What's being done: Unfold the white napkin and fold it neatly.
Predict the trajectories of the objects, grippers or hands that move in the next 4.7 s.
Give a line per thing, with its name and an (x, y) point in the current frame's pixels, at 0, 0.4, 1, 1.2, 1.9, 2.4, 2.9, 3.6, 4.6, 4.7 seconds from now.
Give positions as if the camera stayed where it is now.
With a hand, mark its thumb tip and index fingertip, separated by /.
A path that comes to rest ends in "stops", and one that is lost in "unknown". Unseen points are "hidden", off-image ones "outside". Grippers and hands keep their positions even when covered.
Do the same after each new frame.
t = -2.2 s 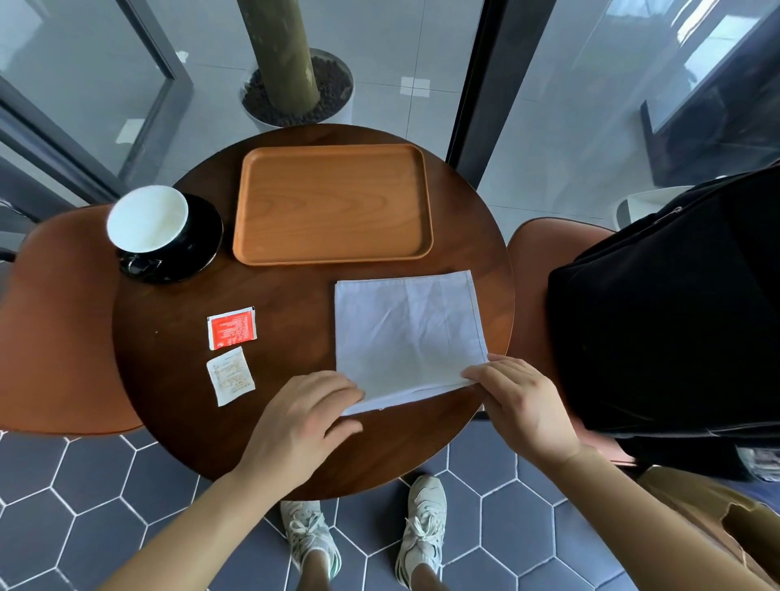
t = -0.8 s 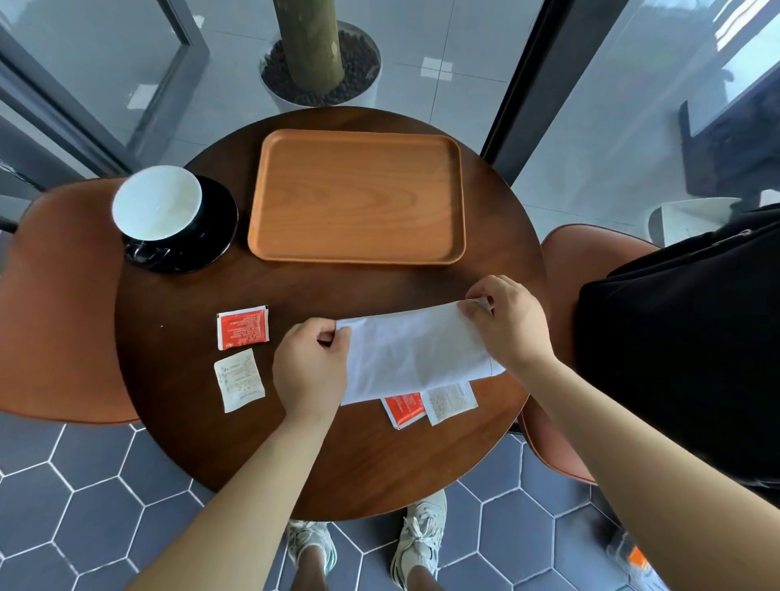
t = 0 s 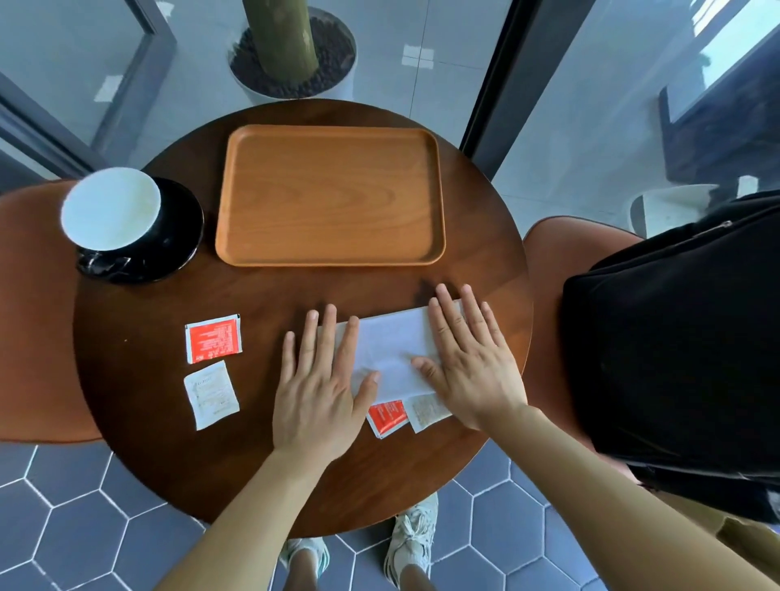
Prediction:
white cloth napkin: (397, 353) (397, 352) (383, 358) (380, 360) (383, 358) (397, 358) (422, 331) (433, 335) (445, 343) (449, 344)
left hand: (374, 373)/(347, 318) (378, 367)/(349, 314) (322, 374)/(296, 366) (329, 368)/(308, 367) (319, 359)/(315, 360) (353, 356)/(343, 331) (445, 370)/(443, 340) (473, 378)/(475, 372) (478, 364)/(432, 303) (480, 365)/(433, 302)
right hand: (417, 355)/(438, 301) (419, 353)/(439, 298) (380, 316)/(381, 280) (377, 322)/(377, 286) (423, 324)/(412, 304) (415, 312)/(396, 322) (429, 301)/(455, 315) (463, 312)/(467, 311) (465, 324)/(455, 291) (466, 324)/(456, 292)

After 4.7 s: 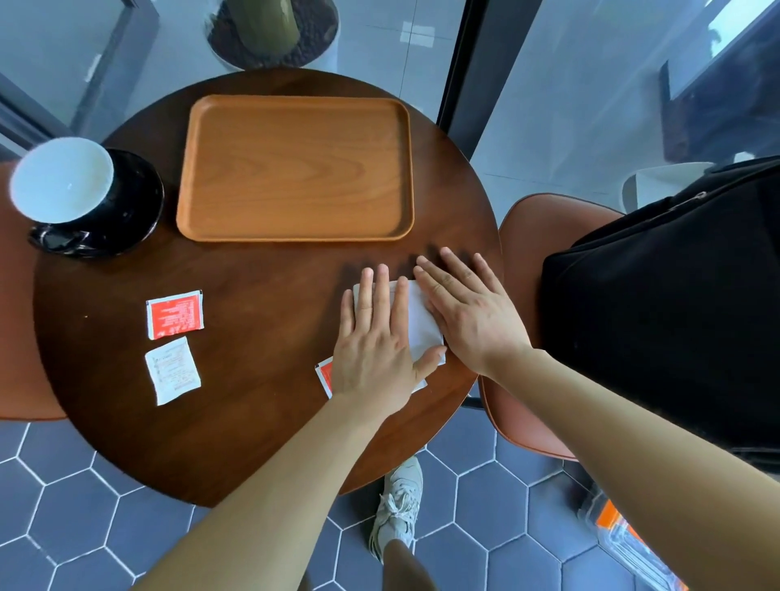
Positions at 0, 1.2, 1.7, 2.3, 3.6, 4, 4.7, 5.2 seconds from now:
white cloth napkin: (414, 322) (407, 321) (399, 313) (376, 279) (252, 178) (263, 176) (258, 168) (246, 149)
left hand: (444, 342)/(399, 280) (377, 319)/(371, 295) (371, 301)/(363, 276) (357, 312)/(322, 275) (217, 191)/(220, 171) (242, 198)/(239, 184) (239, 204)/(243, 204) (236, 195)/(235, 181)
right hand: (431, 302)/(424, 269) (432, 297)/(421, 261) (429, 302)/(431, 293) (416, 290)/(418, 276) (274, 194)/(281, 168) (289, 202)/(290, 171) (291, 199)/(291, 205) (280, 180)/(278, 185)

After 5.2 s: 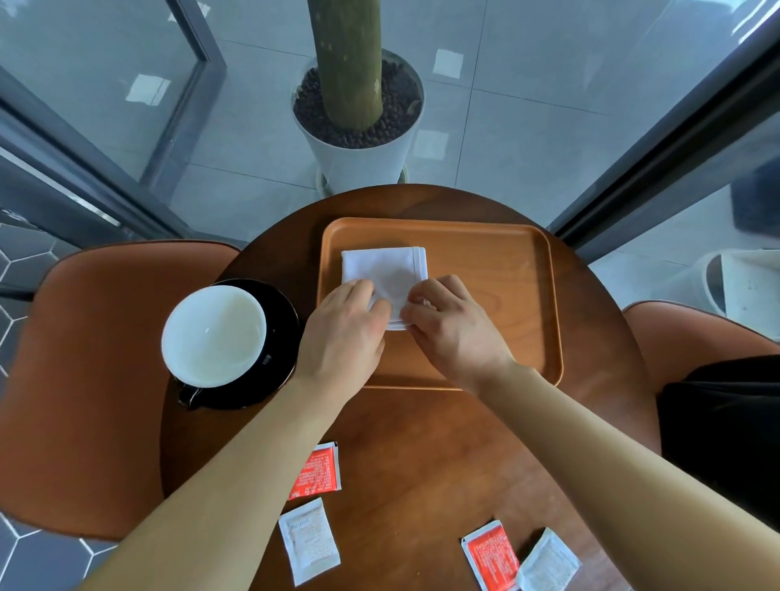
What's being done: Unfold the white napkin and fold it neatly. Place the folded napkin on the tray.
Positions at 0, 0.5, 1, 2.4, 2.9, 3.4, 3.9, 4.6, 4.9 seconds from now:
white cloth napkin: (385, 283) (380, 266) (375, 258) stops
red sugar packet: (314, 472) (314, 472) (314, 472) (314, 472) (314, 472) (331, 473) (398, 509) (427, 551) (427, 551)
red sugar packet: (492, 557) (492, 557) (492, 557) (492, 557) (492, 557) (462, 540) (437, 537) outside outside
brown and white sugar packet: (310, 541) (310, 541) (310, 541) (310, 541) (310, 541) (344, 515) (406, 536) (430, 542) (433, 537)
brown and white sugar packet: (547, 563) (547, 563) (547, 563) (547, 563) (515, 541) (485, 521) (456, 501) (460, 497) (506, 481)
left hand: (374, 333)/(372, 317) (368, 315)/(367, 295) (362, 307)/(367, 290) (374, 364)/(383, 334) (305, 534)/(289, 470) (350, 526)/(313, 458) (402, 560)/(382, 484) (438, 575)/(401, 521) (453, 581)/(419, 520)
right hand: (421, 319)/(418, 324) (414, 300)/(411, 305) (406, 294)/(404, 294) (419, 344)/(414, 309) (506, 520)/(511, 491) (456, 546)/(478, 486) (469, 547)/(487, 491) (467, 517)/(466, 488) (516, 486)/(533, 448)

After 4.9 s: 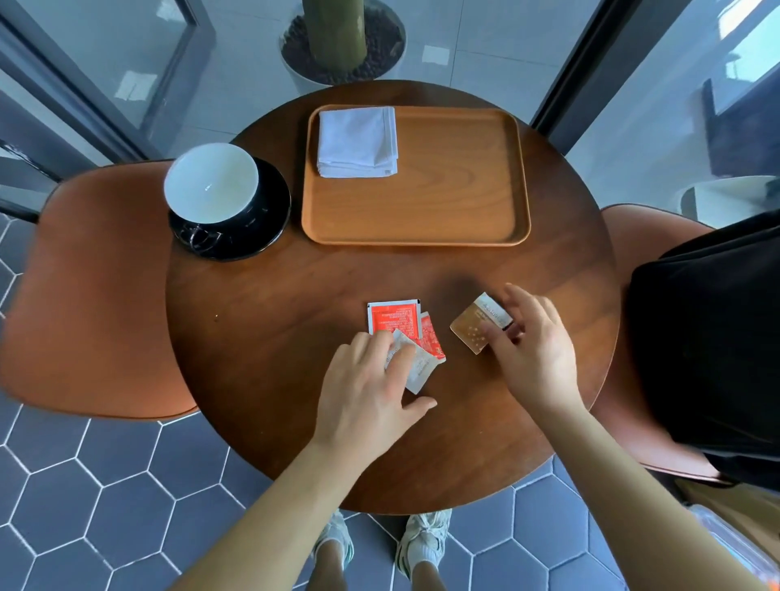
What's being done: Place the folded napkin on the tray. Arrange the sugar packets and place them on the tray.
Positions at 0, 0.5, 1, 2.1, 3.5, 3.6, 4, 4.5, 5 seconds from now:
brown and white sugar packet: (414, 363) (410, 359) (429, 340) (487, 323) (494, 306) (484, 301) (444, 249) (344, 201) (331, 213)
brown and white sugar packet: (480, 323) (477, 323) (486, 314) (488, 303) hidden hidden hidden hidden hidden
left hand: (433, 398)/(401, 352) (414, 385)/(397, 377) (404, 322)/(402, 310) (473, 322)/(468, 295) (476, 301)/(475, 275) (466, 298)/(467, 269) (326, 293)/(306, 269) (322, 303)/(296, 276) (316, 302)/(294, 274)
right hand: (488, 323)/(502, 289) (492, 347)/(494, 325) (452, 339)/(444, 330) (490, 330)/(499, 308) (509, 291)/(497, 300) (498, 287)/(486, 295) (457, 232)/(450, 245) (358, 185)/(357, 203) (346, 188)/(357, 190)

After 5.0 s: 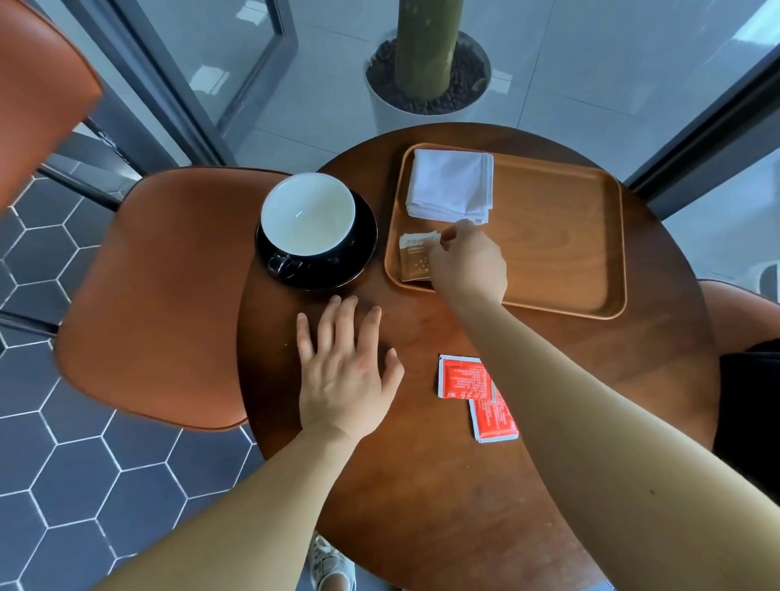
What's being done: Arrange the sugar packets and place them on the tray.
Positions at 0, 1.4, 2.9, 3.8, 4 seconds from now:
red sugar packet: (464, 378) (465, 368) (443, 383) hidden hidden
red sugar packet: (492, 414) (486, 402) (467, 369) (447, 372) (449, 372)
left hand: (389, 347)/(367, 312) (453, 371)/(451, 361) (430, 408)/(428, 381) (436, 371)/(419, 341) (439, 368)/(430, 341)
right hand: (437, 233)/(445, 236) (506, 436)/(522, 433) (491, 392)/(492, 395) (451, 389)/(472, 374) (456, 392)/(474, 377)

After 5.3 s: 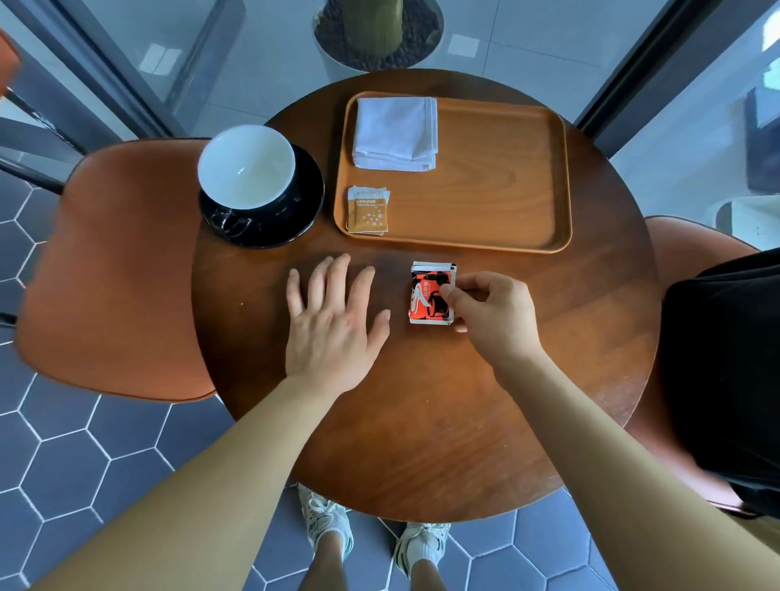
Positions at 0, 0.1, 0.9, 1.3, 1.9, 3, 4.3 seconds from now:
red sugar packet: (431, 294) (425, 281) (414, 200) (411, 204) (405, 210) stops
left hand: (379, 311)/(361, 274) (378, 311)/(361, 274) (373, 308)/(359, 272) (373, 306)/(359, 273) (369, 308)/(359, 272) (383, 250)/(368, 211) (383, 257)/(369, 216)
right hand: (445, 284)/(443, 288) (440, 272)/(437, 275) (423, 189)/(424, 198) (421, 192)/(435, 207) (411, 210)/(432, 203) (408, 218)/(425, 198) (396, 204)/(417, 193)

